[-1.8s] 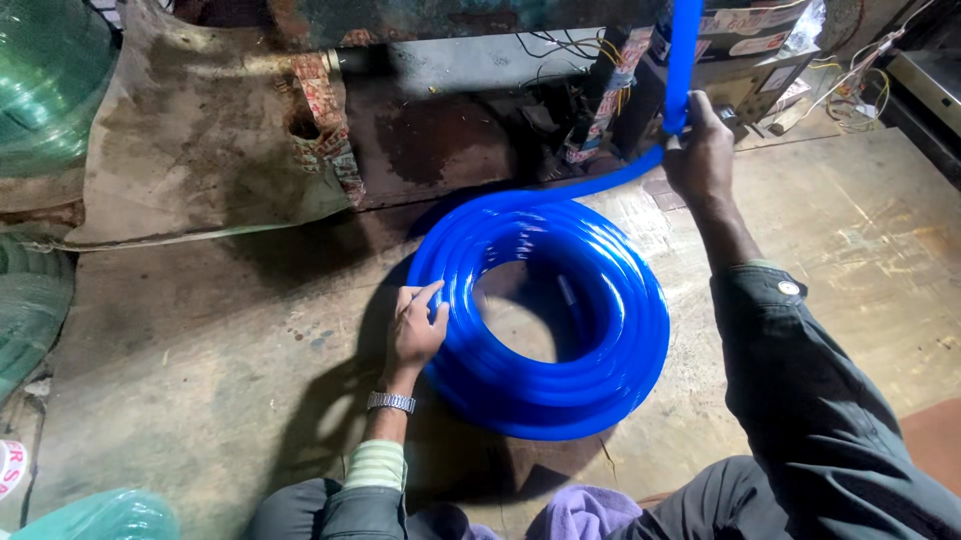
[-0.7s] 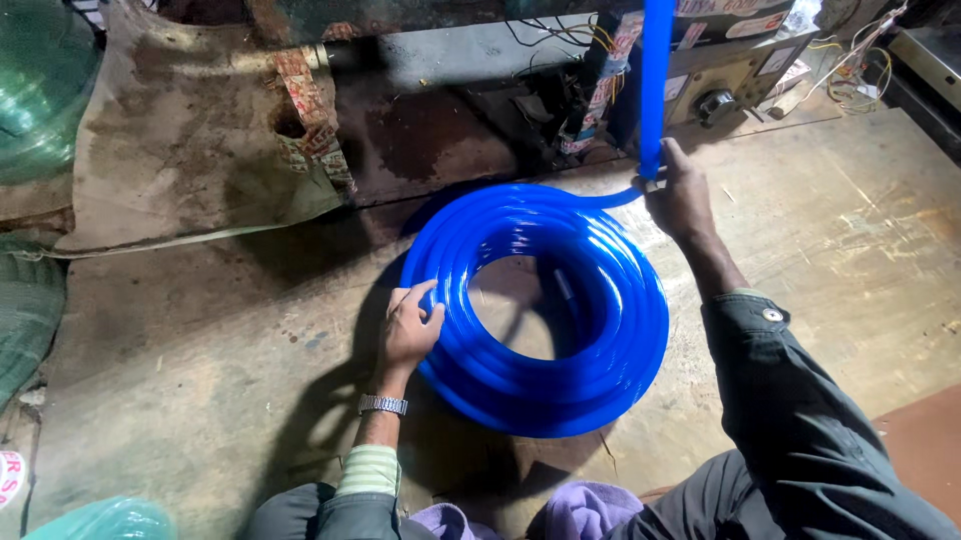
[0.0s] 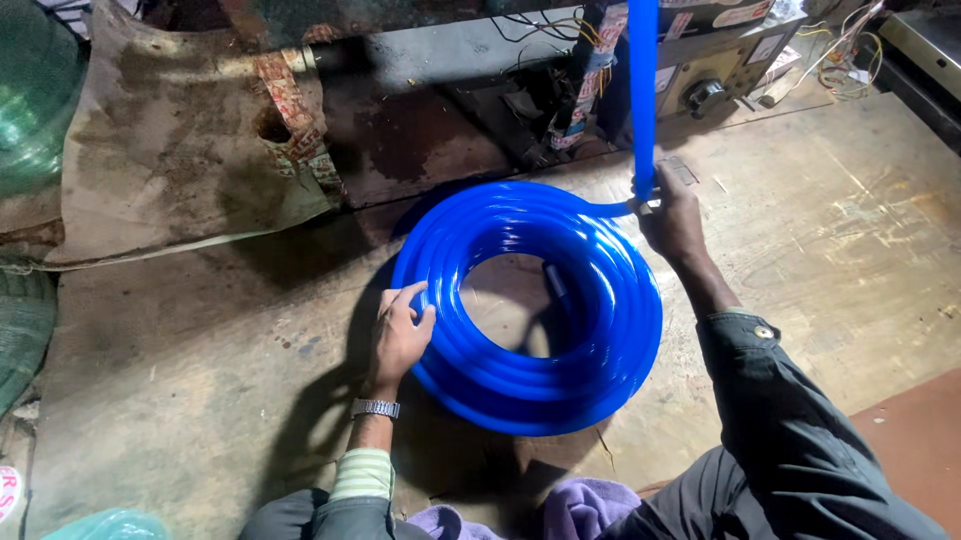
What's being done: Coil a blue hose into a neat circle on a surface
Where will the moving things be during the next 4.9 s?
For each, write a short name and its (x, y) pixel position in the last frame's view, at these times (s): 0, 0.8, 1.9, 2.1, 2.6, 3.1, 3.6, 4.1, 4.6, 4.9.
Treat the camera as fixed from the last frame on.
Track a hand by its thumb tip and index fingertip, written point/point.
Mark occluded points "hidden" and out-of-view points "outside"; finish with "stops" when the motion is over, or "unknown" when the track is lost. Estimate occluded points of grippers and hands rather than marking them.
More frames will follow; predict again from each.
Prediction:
blue hose: (527, 307) (535, 311) (552, 319) (590, 331) (579, 335) (564, 330) stops
left hand: (430, 310)/(425, 284) (439, 320)/(428, 289) (635, 157)/(579, 108) (703, 85)/(610, 42) (649, 159)/(634, 132) (616, 208)/(619, 185) (603, 247)/(617, 261) (627, 268)/(624, 324) (619, 285)/(627, 325) (606, 251)/(571, 210)
right hand: (634, 201)/(639, 176) (622, 207)/(630, 184) (615, 296)/(628, 268) (621, 297)/(628, 271) (630, 298)/(634, 271) (629, 302)/(629, 272) (660, 299)/(639, 274) (640, 289)/(648, 272) (635, 290)/(643, 269) (629, 294)/(638, 268)

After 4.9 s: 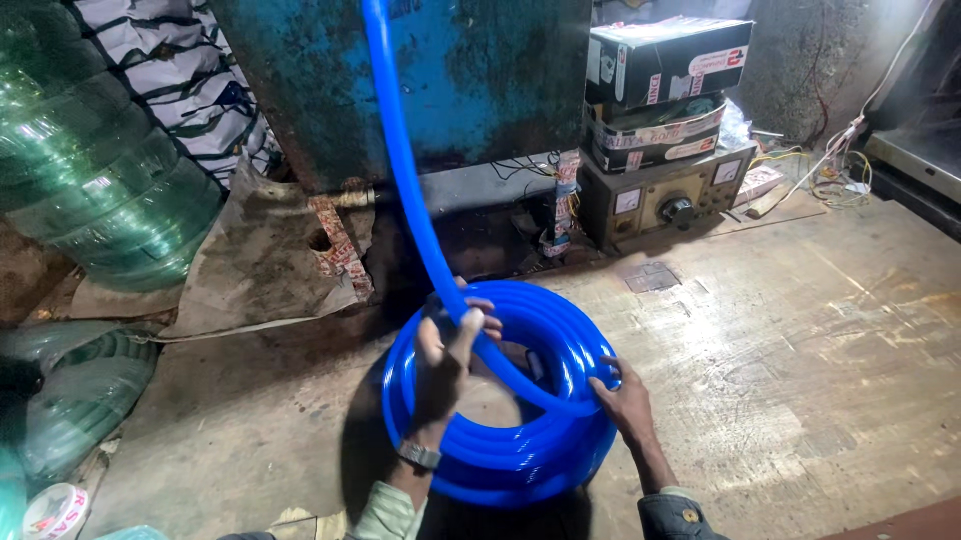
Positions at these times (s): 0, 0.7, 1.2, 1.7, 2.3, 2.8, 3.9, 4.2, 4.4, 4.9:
left hand: (478, 312)/(465, 286) (434, 309)/(461, 318) (468, 341)/(456, 378) (455, 350)/(439, 400) (438, 357)/(435, 383) (439, 374)/(436, 413) (410, 386)/(417, 414) (395, 364)/(398, 364) (389, 362)/(391, 358) (391, 375)/(392, 377)
right hand: (588, 377)/(601, 355) (595, 380)/(609, 359) (603, 379)/(612, 360) (600, 381)/(610, 363) (594, 404)/(611, 369) (594, 423)/(614, 379) (534, 484)/(536, 466) (512, 485)/(509, 467) (500, 485)/(496, 467) (487, 475)/(479, 461)

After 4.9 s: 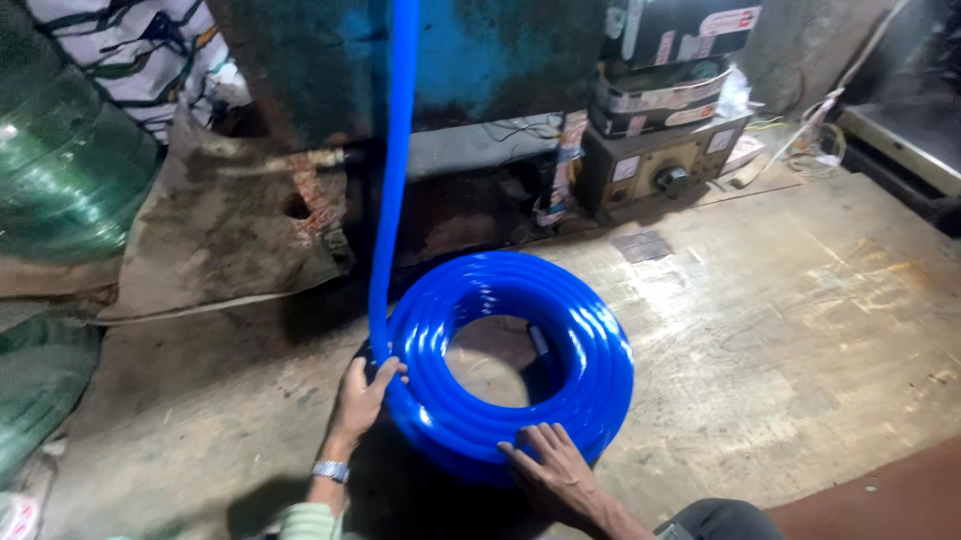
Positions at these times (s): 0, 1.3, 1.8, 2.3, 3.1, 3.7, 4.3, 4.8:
left hand: (395, 357)/(393, 358) (405, 359)/(386, 342) (408, 359)/(386, 338) (405, 360)/(391, 334) (401, 351)/(404, 334) stops
right hand: (508, 459)/(500, 445) (470, 470)/(459, 446) (468, 464)/(452, 434) (456, 462)/(443, 429) (424, 123)/(449, 68) (523, 138)/(533, 126) (532, 174)/(541, 150) (547, 188)/(552, 168)

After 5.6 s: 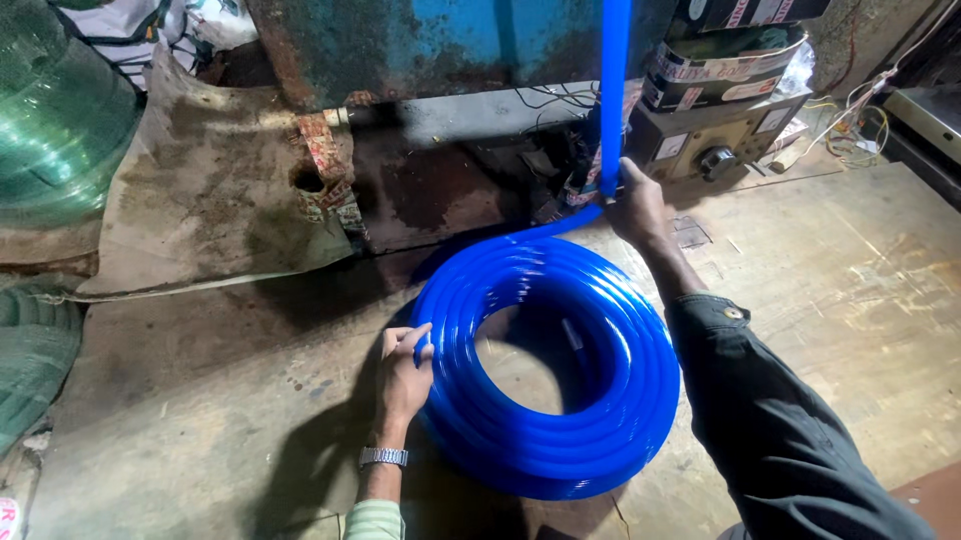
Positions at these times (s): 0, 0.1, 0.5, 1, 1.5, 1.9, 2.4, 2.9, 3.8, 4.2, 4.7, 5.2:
blue hose: (545, 366) (545, 367) (546, 368) (546, 366) (549, 366) (550, 367) (560, 368) (572, 375) (602, 391) (585, 384) stops
left hand: (431, 349)/(431, 326) (429, 348)/(428, 327) (430, 346)/(430, 327) (433, 349)/(429, 329) (442, 368)/(431, 336) (449, 385)/(434, 344) (456, 395)/(436, 351) (524, 321)/(507, 289) (674, 209)/(654, 186) (611, 237)/(624, 225) (626, 268)/(615, 298) (624, 293)/(634, 342)
right hand: (598, 194)/(608, 176) (601, 193)/(613, 174) (626, 199)/(635, 180) (629, 224)/(637, 203) (629, 242)/(637, 220) (624, 244)/(634, 231) (627, 220)/(641, 189) (639, 287)/(650, 263) (645, 335)/(657, 309) (637, 341)/(648, 311) (647, 346)/(650, 312) (687, 316)/(669, 300)

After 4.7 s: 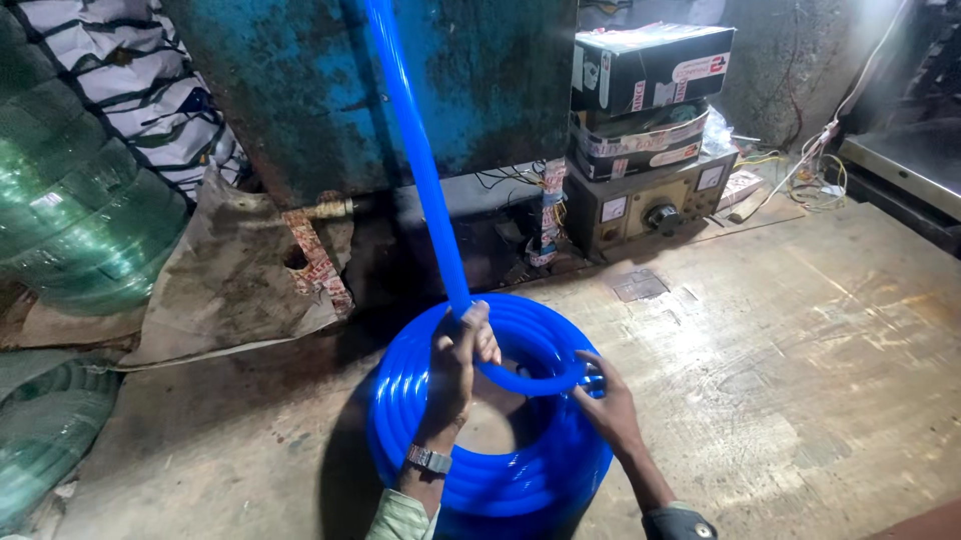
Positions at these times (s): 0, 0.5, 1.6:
left hand: (483, 305)/(478, 330) (488, 326)/(501, 367) (542, 378)/(561, 407)
right hand: (570, 384)/(575, 353) (602, 354)/(592, 342) (604, 374)/(609, 361)

